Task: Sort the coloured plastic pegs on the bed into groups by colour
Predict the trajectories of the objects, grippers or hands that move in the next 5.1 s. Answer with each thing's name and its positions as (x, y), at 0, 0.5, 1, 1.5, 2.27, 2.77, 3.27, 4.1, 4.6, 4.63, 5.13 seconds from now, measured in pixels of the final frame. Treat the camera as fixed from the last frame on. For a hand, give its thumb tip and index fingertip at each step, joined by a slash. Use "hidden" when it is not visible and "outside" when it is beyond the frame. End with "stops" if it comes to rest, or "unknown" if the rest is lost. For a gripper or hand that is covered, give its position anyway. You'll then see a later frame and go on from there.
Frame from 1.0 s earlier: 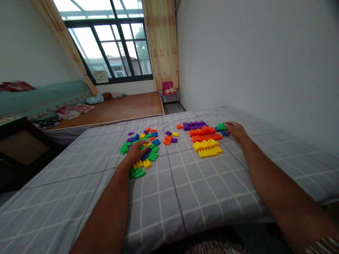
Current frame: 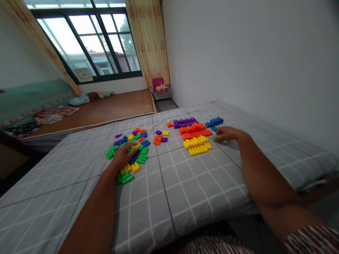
green peg block: hidden hidden hidden hidden (126, 154) (125, 152) (215, 120) (224, 134) (218, 133) (218, 133) (224, 134)
left hand: (138, 148)/(138, 145) (138, 149)/(138, 145) (138, 148)/(138, 145) (130, 146)/(133, 143) (121, 151)/(126, 144) (121, 150)/(126, 145) (122, 149)/(125, 145) (123, 149)/(126, 146) (122, 141)/(126, 138) (122, 141)/(127, 138) (135, 151)/(139, 149)

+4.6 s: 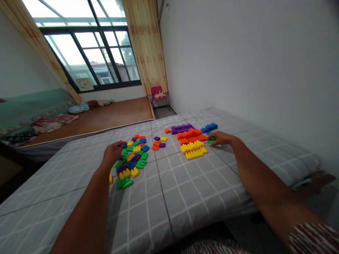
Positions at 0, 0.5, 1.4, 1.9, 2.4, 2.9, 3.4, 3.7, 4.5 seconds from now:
green peg block: (211, 142) (211, 142) (211, 142) (211, 142) (220, 148) stops
left hand: (123, 147)/(127, 144) (134, 157)/(138, 155) (134, 159)/(138, 157) (134, 159)/(138, 157) (135, 159)/(138, 157) (135, 159)/(138, 157) (136, 159)/(138, 157) (131, 155)/(133, 153) (126, 156)/(131, 153)
right hand: (211, 146)/(208, 142) (222, 143)/(215, 139) (220, 140)/(218, 137) (217, 144)/(215, 141) (222, 151)/(217, 148) (218, 137)/(219, 138) (218, 140)/(221, 140) (226, 150)/(225, 147) (161, 160)/(160, 161)

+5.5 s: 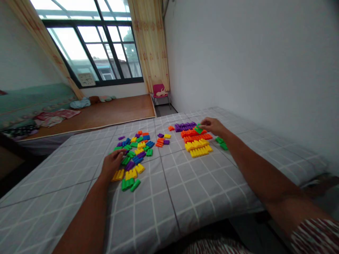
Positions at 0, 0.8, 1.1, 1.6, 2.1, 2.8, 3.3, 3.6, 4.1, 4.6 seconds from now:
green peg block: (199, 129) (231, 144) stops
green peg block: hidden hidden hidden hidden hidden (113, 157) (113, 157) (116, 158) (126, 153) (217, 127)
left hand: (124, 153)/(126, 151) (124, 154)/(125, 152) (122, 154)/(125, 152) (111, 156)/(114, 151) (110, 157)/(113, 151) (108, 153)/(112, 152) (108, 160)/(111, 153) (118, 159)/(116, 156) (112, 153)/(113, 154) (119, 156)/(119, 156)
right hand: (199, 128)/(202, 127) (229, 140)/(236, 143) (205, 132)/(207, 134) (140, 150)/(139, 148) (136, 148)/(135, 143) (132, 149)/(133, 149) (121, 151)/(116, 152) (120, 152)/(115, 152) (134, 154)/(123, 153) (219, 131)/(214, 126)

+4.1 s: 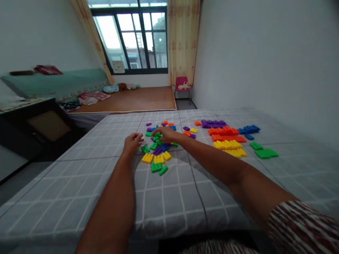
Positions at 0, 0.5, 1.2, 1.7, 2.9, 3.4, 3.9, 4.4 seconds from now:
green peg block: (157, 138) (257, 130) (266, 144) (267, 145) (263, 144) stops
left hand: (144, 135)/(143, 136) (148, 139)/(147, 139) (147, 139)/(146, 139) (148, 139)/(147, 139) (149, 140)/(149, 141) (148, 139)/(147, 141) (148, 140)/(149, 140) (169, 138)/(172, 134)
right hand: (162, 140)/(152, 137) (258, 134)/(251, 128) (264, 139)/(259, 139) (262, 156)/(257, 142) (197, 144)/(194, 142) (192, 147)/(188, 146) (193, 144)/(189, 140) (193, 144)/(189, 140)

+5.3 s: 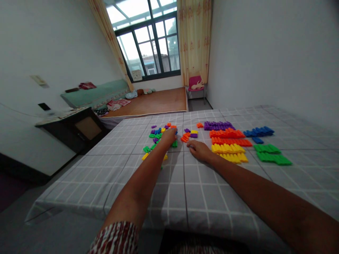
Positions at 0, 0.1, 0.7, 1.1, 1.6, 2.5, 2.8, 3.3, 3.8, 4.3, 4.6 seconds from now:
blue peg block: (176, 133) (177, 132) (188, 139) (241, 122) (270, 139) (266, 141) stops
yellow peg block: (166, 141) (166, 141) (166, 141) (166, 141) (166, 141) (166, 141) (161, 142) (179, 145) (186, 151) (219, 131) (238, 144)
left hand: (175, 136)/(177, 133) (176, 135)/(177, 133) (186, 139)/(186, 137) (187, 142)/(186, 141) (188, 145)/(188, 144) (152, 141)/(155, 139) stops
right hand: (191, 149)/(187, 147) (191, 148)/(187, 144) (188, 144)/(185, 136) (243, 126)/(238, 119) (274, 143)/(266, 137) (180, 146)/(176, 145) (165, 145)/(162, 141) (179, 145)/(180, 147) (191, 156)/(182, 152) (217, 136)/(214, 130) (240, 149)/(235, 141)

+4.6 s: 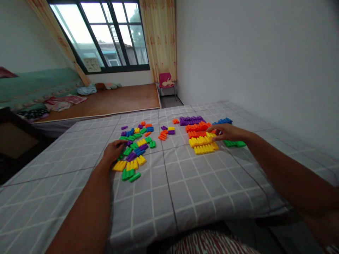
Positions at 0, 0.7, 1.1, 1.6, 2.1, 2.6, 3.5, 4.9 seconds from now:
yellow peg block: (211, 135) (199, 147) stops
yellow peg block: (120, 166) (120, 166) (120, 166) (120, 166) (115, 169) (202, 128) (210, 144) (210, 145)
right hand: (213, 139)/(208, 133) (201, 152)/(198, 146) (184, 152)/(183, 147) (143, 168)/(136, 163) (115, 174)/(118, 166) (204, 131)/(200, 125) (213, 149)/(207, 142) (131, 172)/(129, 166)

